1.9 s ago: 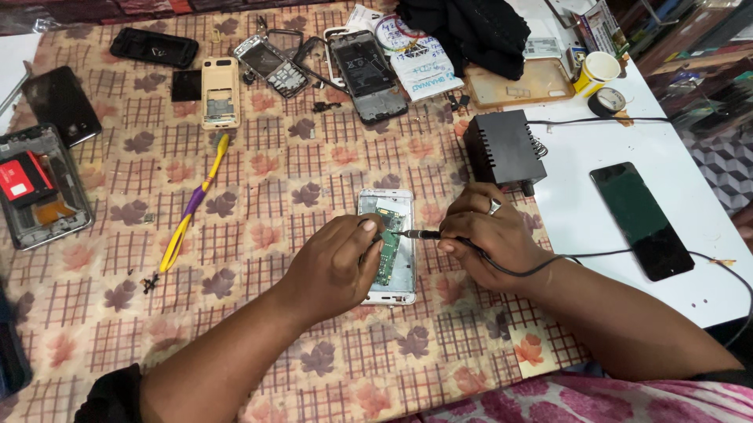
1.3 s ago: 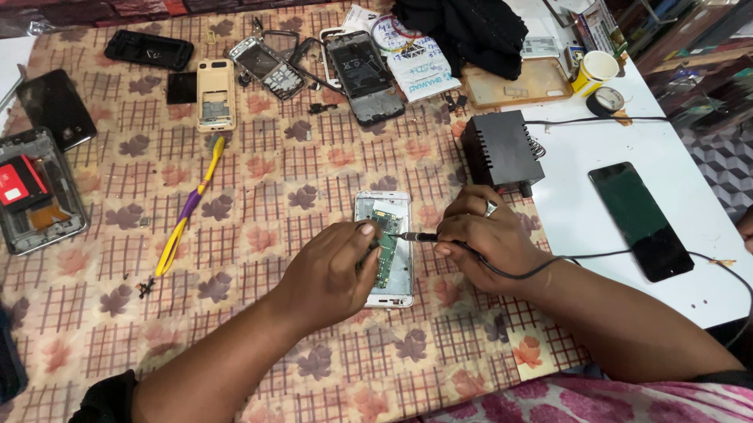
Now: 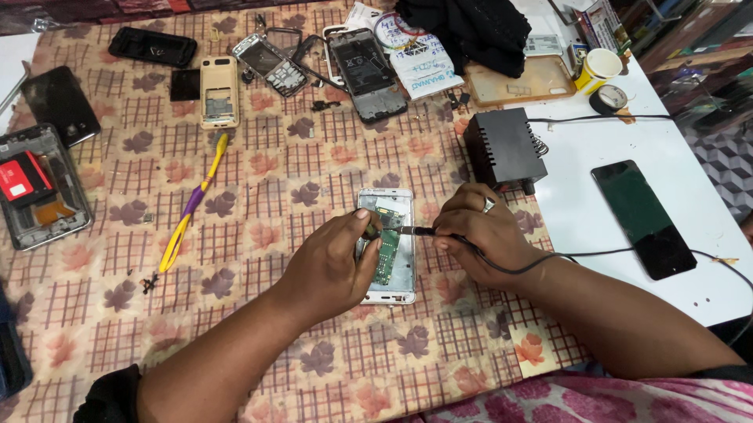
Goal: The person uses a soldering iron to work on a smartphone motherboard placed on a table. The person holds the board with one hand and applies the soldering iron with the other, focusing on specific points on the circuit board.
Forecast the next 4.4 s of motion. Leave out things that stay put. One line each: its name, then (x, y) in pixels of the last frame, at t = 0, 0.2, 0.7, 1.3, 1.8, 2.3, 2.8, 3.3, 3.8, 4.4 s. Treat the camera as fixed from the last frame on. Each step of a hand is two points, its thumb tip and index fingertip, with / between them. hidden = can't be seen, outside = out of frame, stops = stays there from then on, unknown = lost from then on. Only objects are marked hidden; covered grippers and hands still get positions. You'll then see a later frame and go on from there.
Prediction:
left hand: (378, 246)/(364, 214) (379, 246)/(365, 216) (378, 247)/(364, 217) (381, 250)/(374, 225) (383, 249)/(376, 223) (379, 249)/(372, 223) stops
right hand: (436, 240)/(441, 226) (435, 242)/(441, 228) (435, 243)/(442, 233) (433, 248)/(442, 237) (433, 250)/(443, 239) (432, 252)/(442, 242) (441, 241)/(445, 232) (437, 245)/(444, 235) (434, 252)/(445, 240) (433, 251)/(444, 242)

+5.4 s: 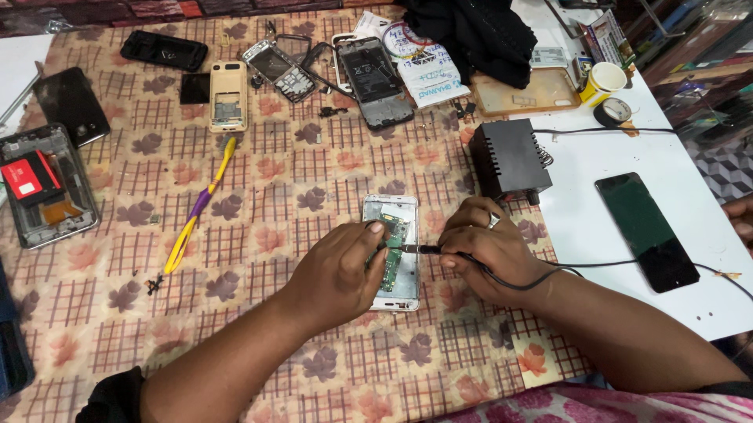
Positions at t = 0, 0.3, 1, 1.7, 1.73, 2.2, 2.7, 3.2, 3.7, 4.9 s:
black corded soldering iron: (434, 249) (434, 249) (436, 247) (436, 247) (436, 247) (438, 248) (438, 248) (452, 232) (449, 237) (445, 237)
right hand: (439, 259)/(449, 249) (439, 259)/(450, 250) (440, 256)/(450, 246) (443, 254)/(451, 247) (443, 254)/(451, 247) (443, 254)/(452, 245) (443, 255)/(451, 245) (467, 230)/(471, 226) (458, 235)/(465, 231) (454, 234)/(461, 230)

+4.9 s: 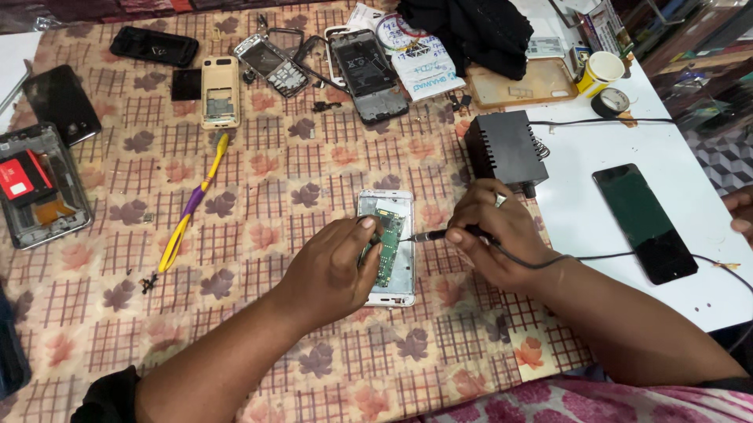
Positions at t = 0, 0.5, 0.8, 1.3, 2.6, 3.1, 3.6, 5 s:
black corded soldering iron: (441, 234) (440, 234) (436, 250) (443, 235) stops
right hand: (450, 231)/(457, 227) (449, 234)/(457, 228) (444, 262)/(451, 254) (451, 236)/(459, 230) (448, 237)/(455, 230) (444, 246)/(453, 237) (451, 239)/(457, 232) (448, 239)/(454, 232)

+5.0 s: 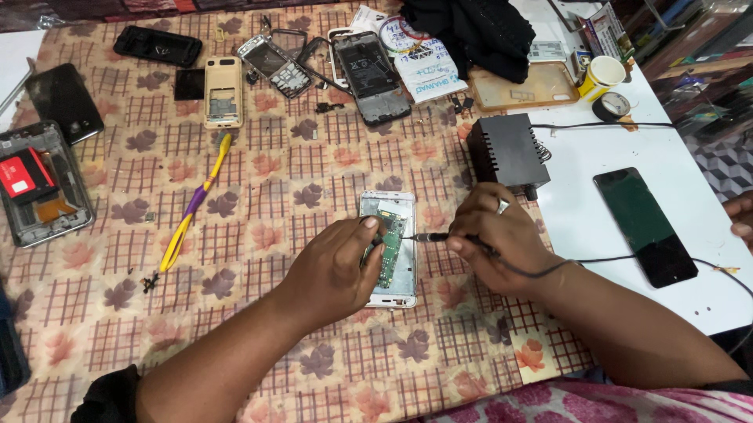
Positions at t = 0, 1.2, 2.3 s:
black corded soldering iron: (444, 237) (448, 217) (449, 220)
right hand: (450, 239)/(456, 233) (461, 209)/(468, 210) (459, 213)/(468, 212)

